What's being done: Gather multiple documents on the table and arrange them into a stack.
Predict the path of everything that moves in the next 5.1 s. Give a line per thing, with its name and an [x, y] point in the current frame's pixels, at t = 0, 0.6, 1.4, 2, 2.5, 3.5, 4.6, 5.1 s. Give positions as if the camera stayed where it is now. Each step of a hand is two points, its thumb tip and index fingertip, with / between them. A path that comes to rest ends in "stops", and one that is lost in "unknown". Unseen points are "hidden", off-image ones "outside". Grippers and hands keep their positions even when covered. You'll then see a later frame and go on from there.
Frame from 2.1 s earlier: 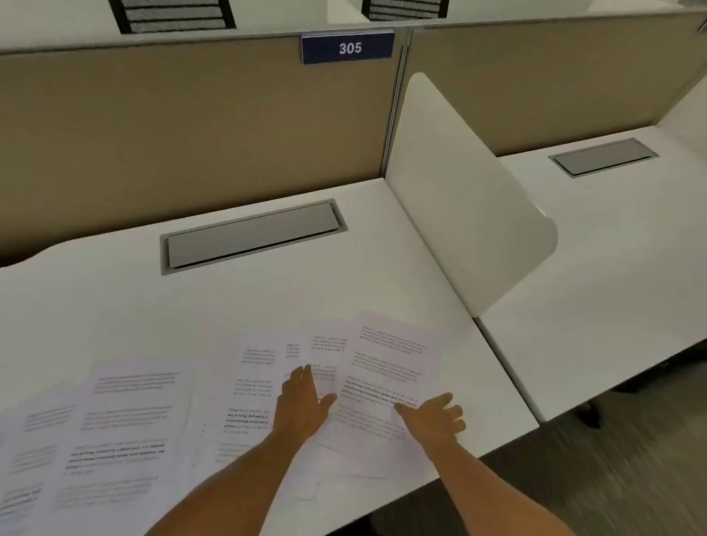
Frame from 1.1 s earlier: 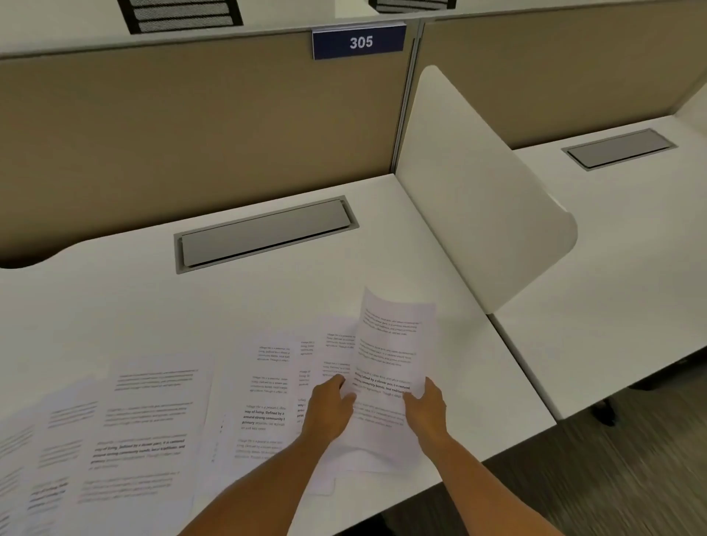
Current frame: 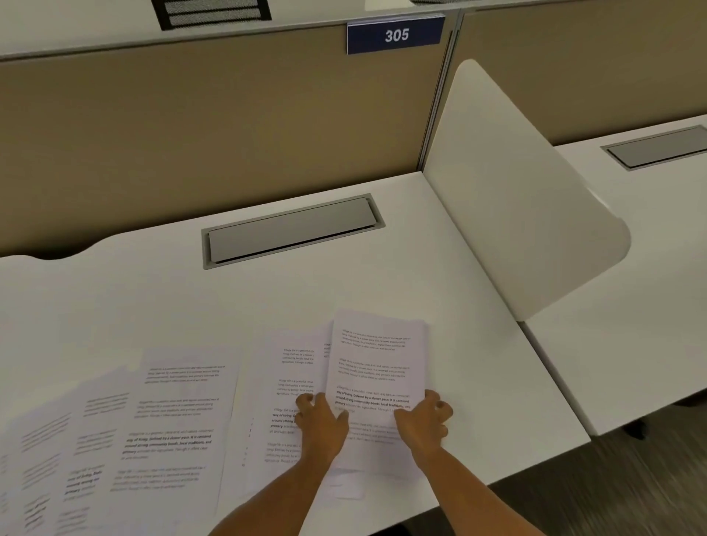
stack of printed white papers: [373, 395] [366, 401] [299, 417] [312, 416] [309, 421] [198, 435] [170, 445] [129, 445]
left hand: [345, 409]/[322, 396] [345, 405]/[334, 391] [264, 414]/[256, 405] [280, 410]/[260, 396] [278, 411]/[252, 405] [150, 437]/[147, 421] [129, 448]/[110, 441] [82, 458]/[74, 452]
right hand: [399, 416]/[426, 396] [392, 410]/[392, 406] [323, 428]/[327, 408] [334, 426]/[347, 408] [328, 426]/[330, 420] [223, 438]/[224, 417] [189, 445]/[222, 416] [156, 439]/[172, 419]

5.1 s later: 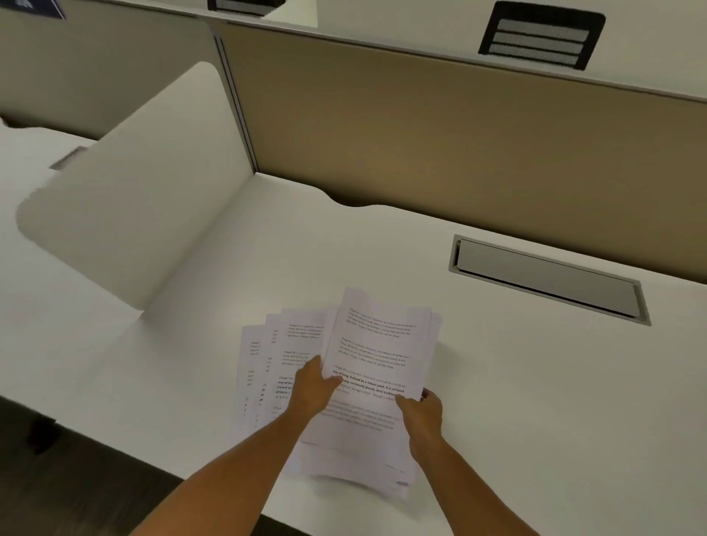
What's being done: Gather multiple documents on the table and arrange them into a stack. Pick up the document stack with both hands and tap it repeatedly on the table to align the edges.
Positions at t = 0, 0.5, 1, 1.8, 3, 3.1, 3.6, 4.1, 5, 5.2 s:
stack of printed white papers: [370, 388] [332, 388] [322, 392] [315, 388] [288, 400] [287, 400] [288, 396] [351, 368] [475, 384] [483, 381]
left hand: [342, 376]/[332, 365] [303, 381]/[296, 376] [294, 384]/[271, 378] [289, 387]/[268, 371] [250, 409]/[241, 399] [253, 407]/[243, 399] [263, 399]/[243, 384] [320, 370]/[309, 350] [444, 387]/[433, 359] [452, 379]/[437, 350]
right hand: [394, 398]/[403, 388] [361, 392]/[369, 381] [352, 392]/[367, 383] [340, 385]/[366, 367] [323, 384]/[328, 377] [317, 386]/[324, 376] [310, 388]/[316, 380] [395, 367]/[401, 350] [522, 406]/[518, 382] [536, 405]/[532, 377]

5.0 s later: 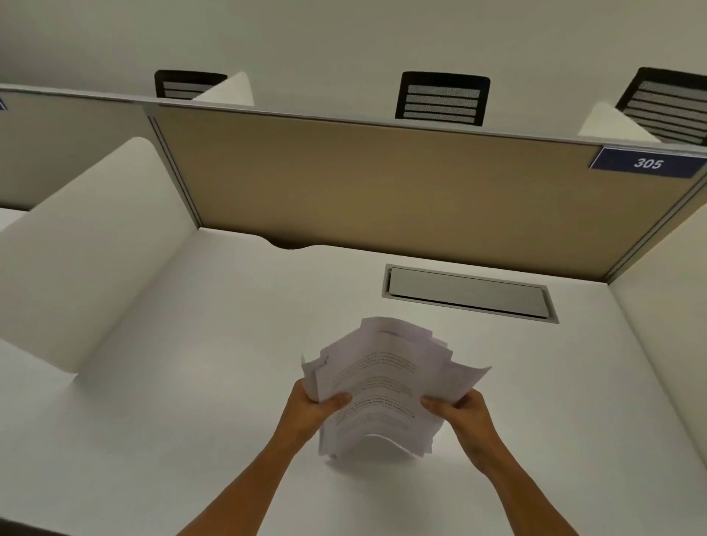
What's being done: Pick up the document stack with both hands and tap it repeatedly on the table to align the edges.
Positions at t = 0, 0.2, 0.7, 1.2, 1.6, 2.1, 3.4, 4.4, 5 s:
stack of printed white papers: [383, 389] [386, 384] [389, 402] [393, 402] [390, 406] [401, 404] [399, 416] [386, 402] [386, 390]
left hand: [353, 394]/[345, 372] [355, 384]/[346, 362] [363, 392]/[352, 381] [370, 397]/[363, 388] [362, 400]/[356, 385] [376, 394]/[370, 381] [378, 375]/[387, 349] [334, 392]/[326, 381] [337, 409]/[329, 391]
right hand: [423, 402]/[424, 383] [431, 398]/[432, 376] [429, 409]/[431, 393] [421, 399]/[421, 388] [420, 410]/[422, 399] [424, 408]/[430, 387] [411, 386]/[398, 382] [444, 413]/[443, 403] [435, 405]/[434, 392]

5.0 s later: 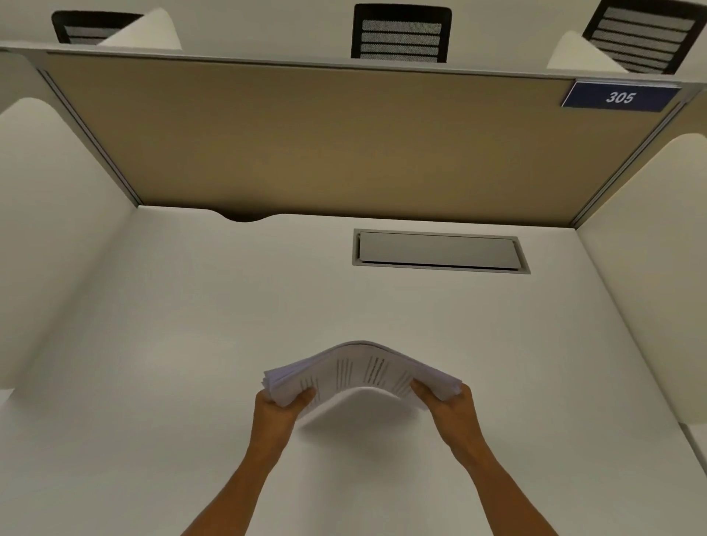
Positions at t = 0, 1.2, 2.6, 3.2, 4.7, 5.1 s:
stack of printed white papers: [361, 369] [364, 376] [386, 379] [367, 365] [371, 374] [361, 376]
left hand: [312, 394]/[301, 377] [313, 390]/[309, 376] [356, 369]/[339, 298] [331, 343]/[329, 343] [334, 380]/[336, 370] [327, 371]/[312, 348]
right hand: [414, 378]/[412, 366] [416, 392]/[418, 378] [411, 341]/[403, 345] [420, 332]/[414, 325] [400, 378]/[395, 363] [396, 374]/[391, 384]

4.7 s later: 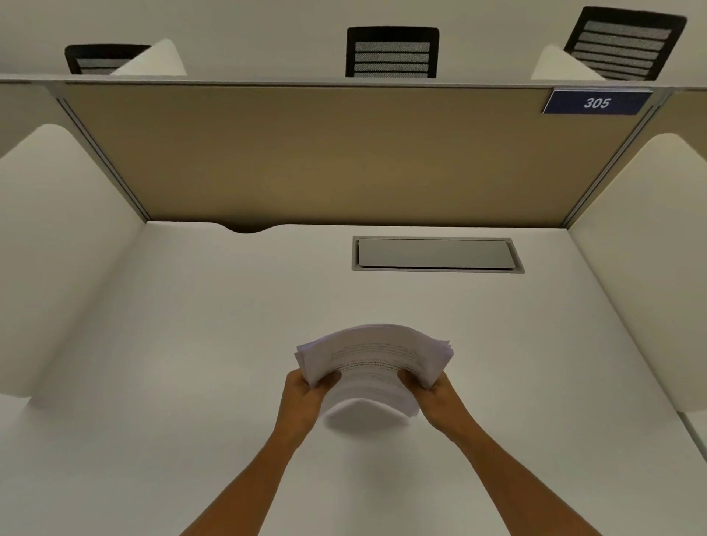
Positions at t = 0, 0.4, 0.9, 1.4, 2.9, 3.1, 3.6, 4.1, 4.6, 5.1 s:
stack of printed white papers: [371, 367] [362, 369] [389, 369] [357, 365] [353, 359] [353, 361] [353, 368] [343, 361] [372, 369] [352, 360]
left hand: [337, 374]/[338, 364] [329, 364]/[315, 344] [339, 335]/[349, 326] [304, 351]/[300, 346] [307, 378]/[298, 362] [308, 379]/[300, 364] [309, 393]/[300, 375] [280, 366]/[242, 350] [349, 358]/[350, 332] [319, 344]/[322, 339]
right hand: [400, 371]/[394, 356] [395, 367]/[391, 377] [384, 346]/[382, 345] [423, 367]/[419, 353] [403, 376]/[403, 369] [403, 379]/[403, 372] [404, 384]/[401, 378] [404, 337]/[394, 344] [373, 332]/[367, 323] [405, 331]/[402, 320]

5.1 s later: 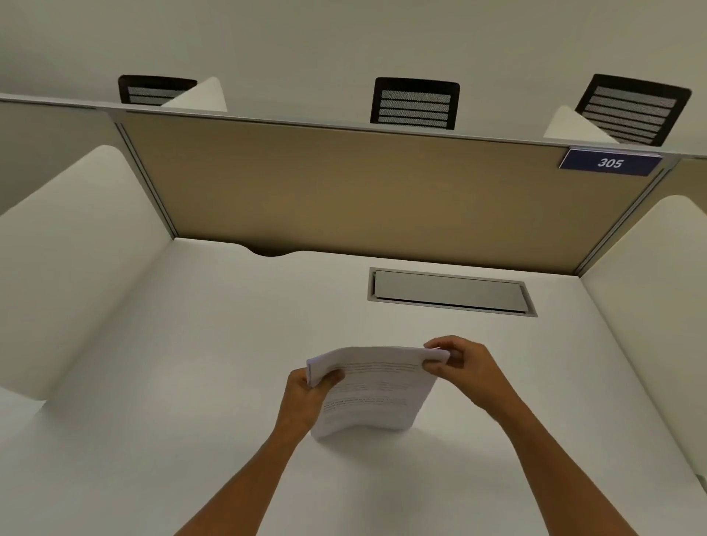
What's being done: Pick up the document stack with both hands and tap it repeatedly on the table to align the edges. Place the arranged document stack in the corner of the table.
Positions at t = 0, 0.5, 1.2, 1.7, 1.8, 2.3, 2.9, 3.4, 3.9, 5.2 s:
stack of printed white papers: [372, 389] [372, 389] [369, 386] [367, 393] [366, 389] [366, 386] [323, 367] [225, 333] [189, 309] [187, 289]
left hand: [342, 370]/[344, 366] [344, 374]/[344, 364] [339, 383]/[336, 368] [338, 396]/[338, 383] [338, 394]/[338, 383] [327, 376]/[323, 368] [283, 356]/[278, 351] [187, 316]/[186, 302] [155, 299]/[156, 290] [159, 275]/[153, 274]
right hand: [425, 365]/[424, 354] [403, 379]/[397, 373] [400, 384]/[392, 377] [397, 398]/[390, 391] [396, 398]/[389, 390] [399, 382]/[394, 374] [367, 360]/[362, 358] [266, 321]/[284, 306] [221, 299]/[238, 287] [215, 285]/[215, 284]

